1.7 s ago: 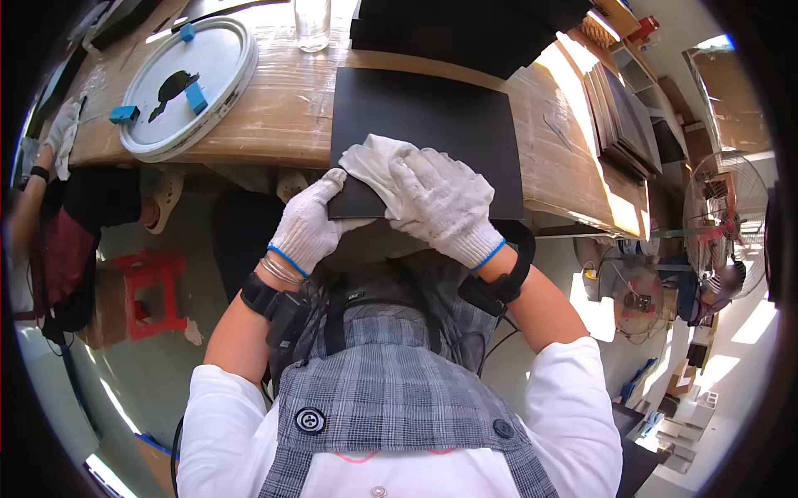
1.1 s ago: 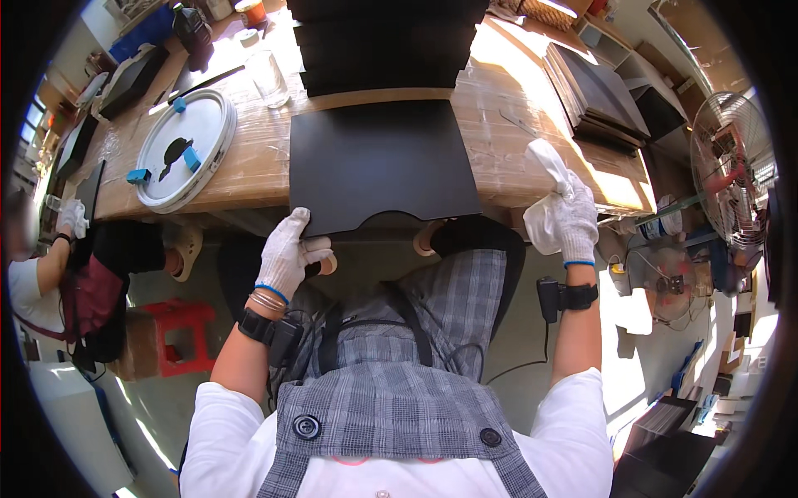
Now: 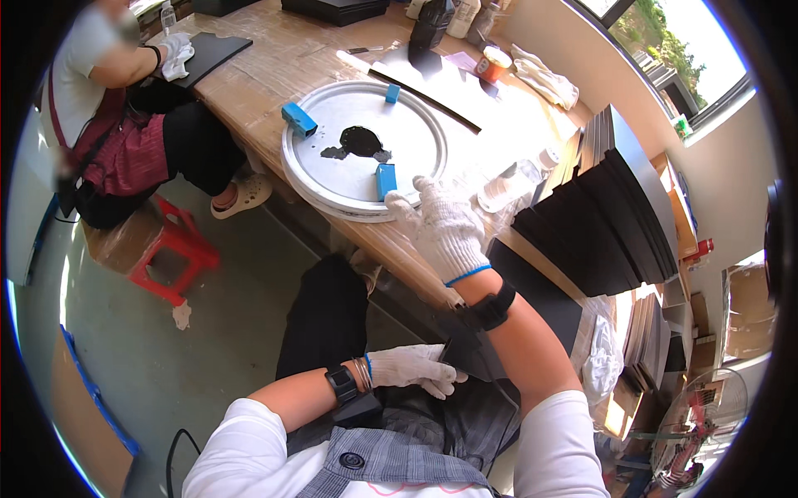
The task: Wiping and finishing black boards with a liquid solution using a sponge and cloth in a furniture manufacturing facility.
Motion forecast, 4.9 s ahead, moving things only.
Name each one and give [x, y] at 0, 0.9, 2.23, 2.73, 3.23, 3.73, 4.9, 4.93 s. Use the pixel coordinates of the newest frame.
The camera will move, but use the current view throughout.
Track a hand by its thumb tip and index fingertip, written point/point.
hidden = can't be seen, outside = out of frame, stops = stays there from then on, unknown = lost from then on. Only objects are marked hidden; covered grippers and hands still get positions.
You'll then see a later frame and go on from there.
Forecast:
black notched board: [530, 305] [498, 336] [510, 300] [507, 315] [509, 297] [496, 326] [490, 323] [490, 323]
blue sponge block: [387, 181] [491, 283] [442, 353] [452, 328] [444, 350] [502, 285] [516, 283] [516, 283]
left hand: [454, 369]/[464, 366] [463, 385]/[470, 369] [471, 387]/[472, 377] [473, 390]/[481, 382] [470, 391]/[477, 390] [451, 349]/[465, 354] [445, 358]/[464, 348] [445, 358]/[464, 348]
right hand: [392, 202]/[414, 189] [512, 289]/[497, 264] [462, 368]/[438, 330] [470, 346]/[445, 312] [469, 348]/[439, 320] [512, 277]/[508, 259] [535, 279]/[526, 261] [535, 279]/[526, 261]

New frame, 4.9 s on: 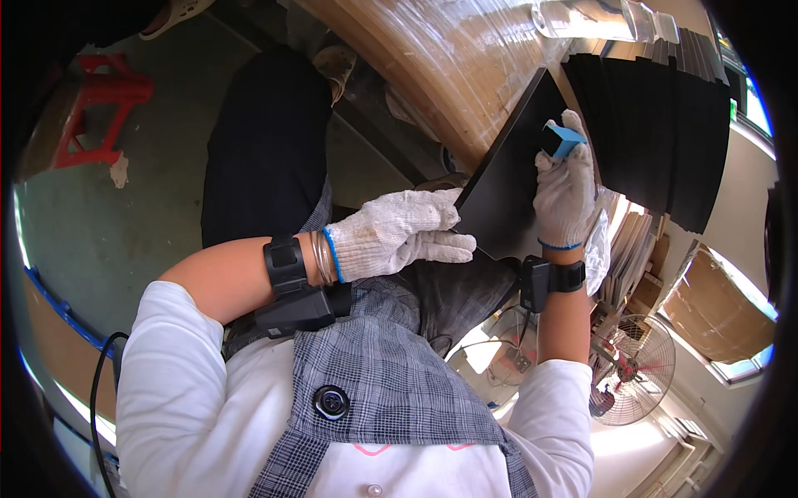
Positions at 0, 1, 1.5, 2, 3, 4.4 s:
left hand: [439, 214]/[465, 202] [440, 220]/[457, 197] [438, 231]/[452, 217] [435, 234]/[444, 216] [443, 208]/[450, 213] [442, 213]/[448, 215]

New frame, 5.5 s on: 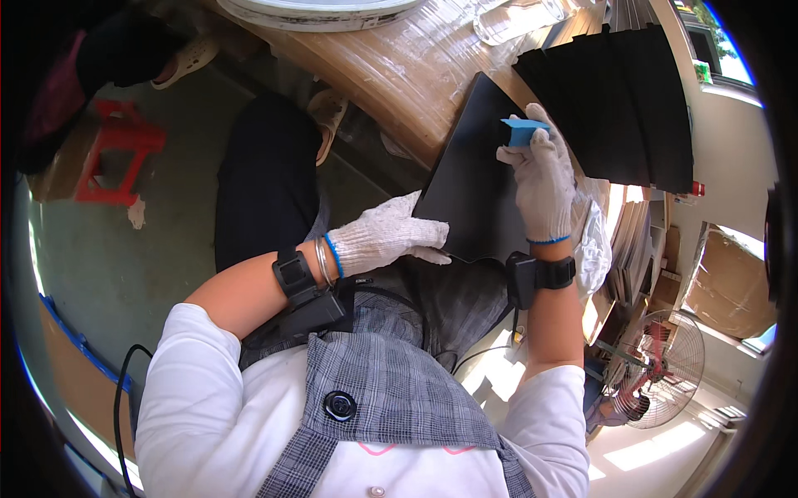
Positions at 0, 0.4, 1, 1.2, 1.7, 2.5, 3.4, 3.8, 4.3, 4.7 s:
black notched board: [484, 184] [487, 158] [478, 199] [473, 213] [479, 198] [462, 213] [460, 207] [453, 203] [444, 193] [447, 192]
blue sponge block: [524, 132] [404, 191] [484, 76] [451, 124] [516, 92] [501, 98] [590, 217] [583, 208] [592, 221] [578, 231]
left hand: [443, 227]/[453, 210] [418, 240]/[430, 225] [407, 251]/[425, 230] [404, 248]/[418, 236] [406, 242]/[411, 242] [388, 233]/[401, 222] [365, 223]/[363, 226] [359, 216]/[368, 215] [350, 215]/[357, 205] [350, 206]/[358, 207]
right hand: [543, 136]/[532, 110] [420, 198]/[395, 145] [488, 95]/[468, 54] [469, 119]/[440, 79] [518, 97]/[510, 60] [515, 117]/[516, 71] [591, 225]/[599, 195] [579, 214]/[591, 189] [589, 227]/[608, 211] [572, 240]/[590, 225]

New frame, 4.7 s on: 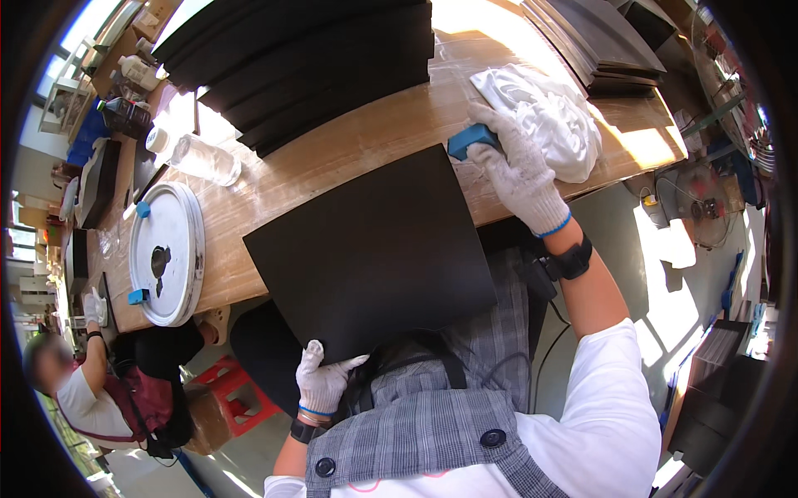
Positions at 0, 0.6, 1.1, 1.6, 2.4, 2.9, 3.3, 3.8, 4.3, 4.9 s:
black notched board: [374, 251] [373, 251] [370, 252] [371, 251] [378, 254] [380, 254] [379, 259] [377, 262] [376, 262] [373, 268]
blue sponge block: [470, 142] [489, 224] [479, 225] [492, 248] [515, 296] [529, 279] [512, 302] [490, 320] [521, 299] [445, 331]
right hand: [480, 156]/[470, 121] [496, 230]/[489, 193] [486, 226]/[475, 193] [498, 252]/[494, 219] [515, 303]/[529, 273] [530, 286]/[545, 253] [502, 314]/[527, 282] [478, 326]/[489, 308] [513, 306]/[531, 285] [446, 335]/[443, 318]

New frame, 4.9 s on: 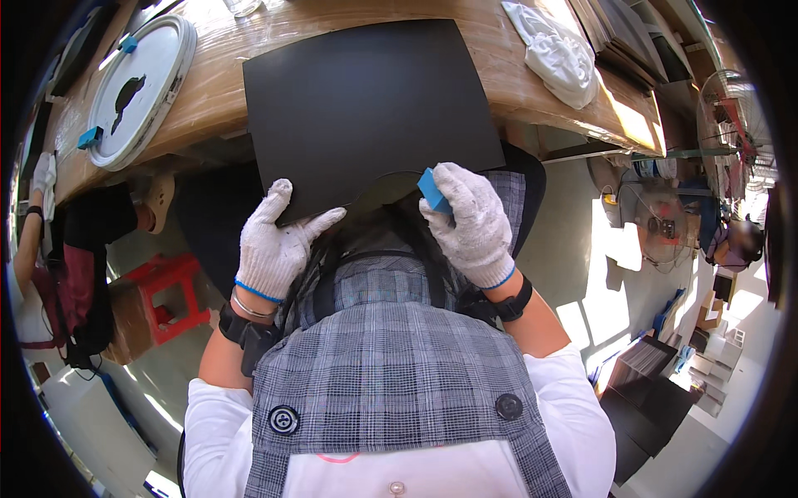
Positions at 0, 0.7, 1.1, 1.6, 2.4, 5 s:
black notched board: [370, 112] [352, 110] [347, 111] [344, 114] [335, 121] [293, 133]
blue sponge block: [434, 190] [436, 187] [412, 184] [368, 218] [336, 225] [153, 54]
left hand: [281, 182]/[293, 178] [292, 189]/[303, 183] [287, 186]/[312, 175] [282, 184]/[307, 174] [277, 183]/[305, 171] [257, 148]/[296, 176]
right hand: [429, 202]/[441, 167] [429, 198]/[437, 165] [406, 200]/[416, 167] [373, 229]/[366, 193] [352, 237]/[323, 209] [148, 63]/[144, 41]

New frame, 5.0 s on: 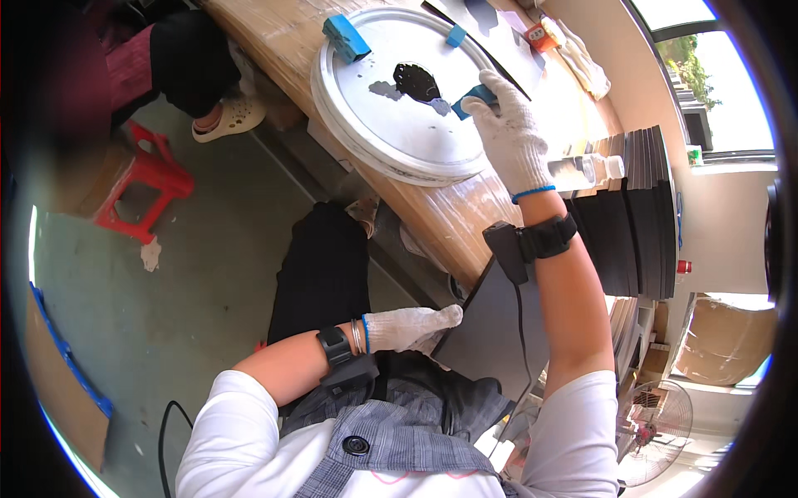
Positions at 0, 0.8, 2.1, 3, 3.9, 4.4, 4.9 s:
black notched board: [496, 330] [498, 332] [519, 338] [509, 331] [509, 334] stops
blue sponge block: [474, 102] [461, 100] [502, 402] [479, 393] [474, 394] [468, 395] [507, 394]
left hand: [462, 303]/[459, 342] [457, 312]/[469, 338] [469, 325]/[479, 338] [462, 339]/[464, 344] [465, 336]/[462, 349] [464, 337]/[462, 348] [468, 329]/[475, 345]
right hand: [466, 103]/[482, 77] [464, 99]/[474, 74] [487, 413]/[522, 386] [466, 407]/[485, 388] [462, 411]/[475, 392] [459, 412]/[475, 393] [493, 405]/[521, 386]

